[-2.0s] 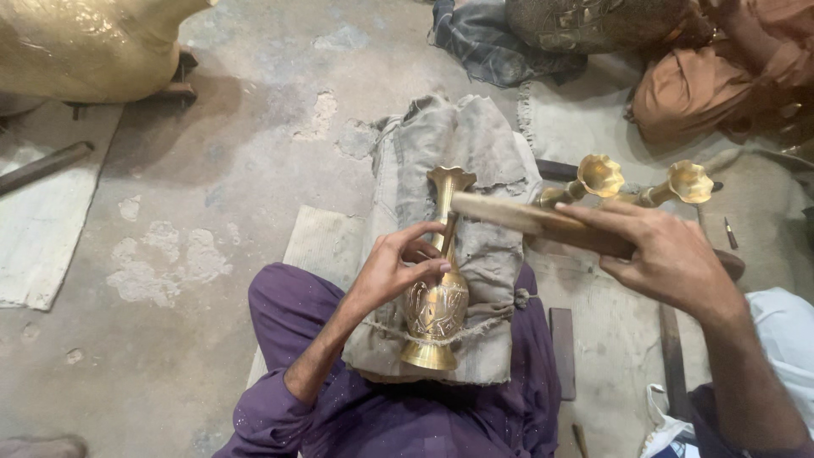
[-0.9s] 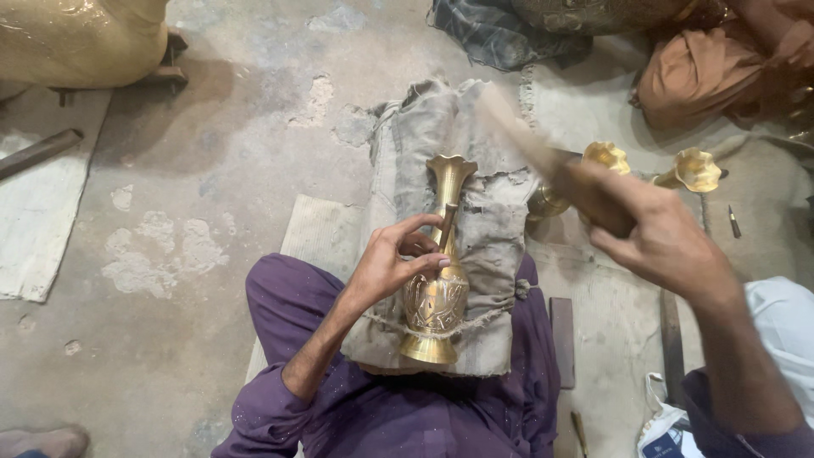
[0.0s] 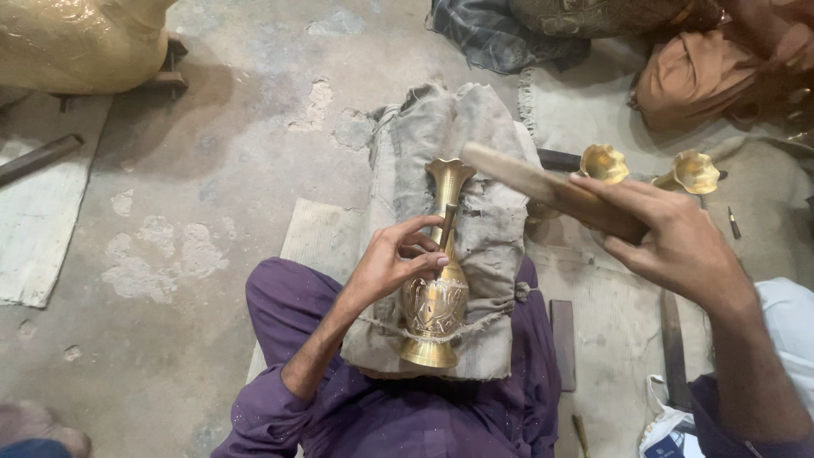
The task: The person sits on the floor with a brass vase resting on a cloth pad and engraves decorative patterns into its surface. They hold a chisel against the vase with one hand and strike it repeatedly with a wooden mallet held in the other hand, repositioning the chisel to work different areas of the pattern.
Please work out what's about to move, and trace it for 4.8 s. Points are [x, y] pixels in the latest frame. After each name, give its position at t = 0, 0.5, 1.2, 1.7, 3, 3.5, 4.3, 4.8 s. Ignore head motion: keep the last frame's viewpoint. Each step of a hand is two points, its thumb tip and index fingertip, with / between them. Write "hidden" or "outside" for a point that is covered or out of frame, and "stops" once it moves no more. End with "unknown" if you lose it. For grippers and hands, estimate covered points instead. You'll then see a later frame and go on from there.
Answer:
wooden mallet stick: [591, 207] [586, 224] [590, 233] [588, 224] [590, 232] [585, 214] [583, 192] [583, 195]
right hand: [605, 240]/[576, 175] [587, 250]/[554, 198] [596, 259]/[560, 201] [599, 251]/[563, 191] [601, 265]/[562, 202] [592, 241]/[556, 184] [584, 239]/[566, 176] [583, 240]/[565, 173]

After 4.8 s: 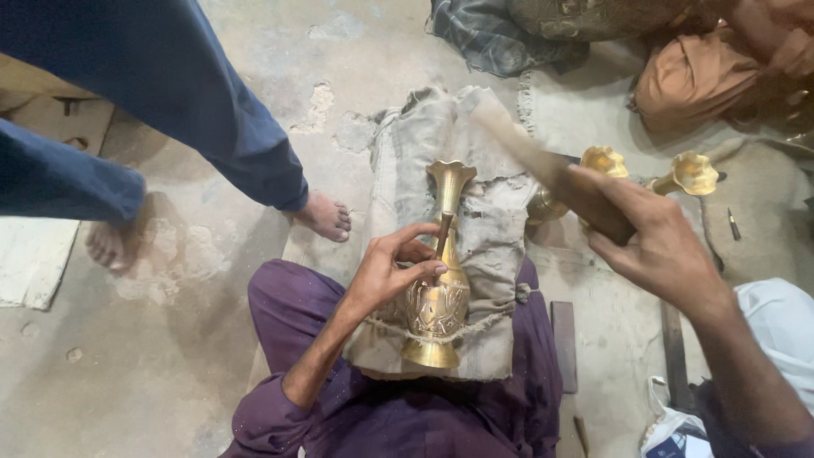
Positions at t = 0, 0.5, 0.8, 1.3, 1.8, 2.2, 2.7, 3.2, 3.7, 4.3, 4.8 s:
wooden mallet stick: [582, 196] [582, 186] [574, 185] [574, 198] [590, 209] [591, 197] [588, 207] [591, 214] [584, 184] [596, 230] [591, 209]
right hand: [584, 241]/[564, 175] [591, 227]/[575, 156] [583, 238]/[552, 178] [584, 248]/[552, 196] [602, 251]/[566, 202] [599, 234]/[582, 166] [592, 235]/[560, 176] [594, 243]/[556, 184] [597, 238]/[570, 168] [601, 259]/[562, 203] [604, 246]/[566, 196]

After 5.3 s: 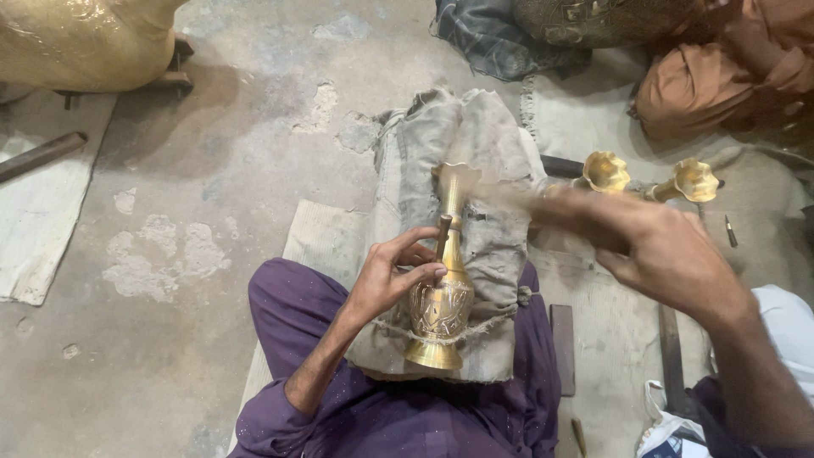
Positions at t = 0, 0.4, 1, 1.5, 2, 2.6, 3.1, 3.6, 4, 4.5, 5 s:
wooden mallet stick: [591, 218] [583, 214] [590, 225] [588, 197] [561, 244] [544, 322] [536, 322] [507, 289] [470, 298] [512, 287] [534, 266]
small metal chisel: [441, 240] [438, 245] [449, 238] [448, 236] [382, 239] [367, 265] [381, 269] [365, 276] [393, 270] [383, 256] [431, 260]
left hand: [440, 269]/[441, 232] [436, 271]/[437, 235] [447, 263]/[448, 229] [448, 262]/[448, 226] [402, 243]/[395, 227] [379, 253]/[368, 245] [391, 261]/[382, 251] [386, 287]/[370, 269] [415, 281]/[399, 261] [397, 269]/[387, 243] [430, 278]/[434, 244]
right hand: [597, 250]/[560, 192] [595, 255]/[560, 191] [598, 258]/[571, 191] [599, 253]/[575, 182] [578, 288]/[583, 227] [483, 336]/[499, 322] [478, 339]/[490, 325] [470, 345]/[474, 339] [459, 339]/[470, 317] [487, 340]/[492, 322] [508, 319]/[516, 293]

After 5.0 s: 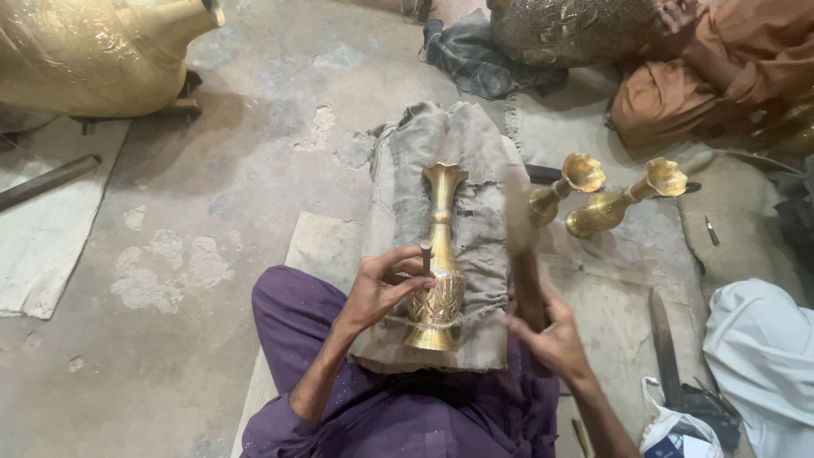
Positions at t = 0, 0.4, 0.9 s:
wooden mallet stick: [525, 267] [530, 277] [531, 240]
right hand: [503, 319]/[510, 294] [540, 303]/[526, 252] [554, 272]/[541, 213]

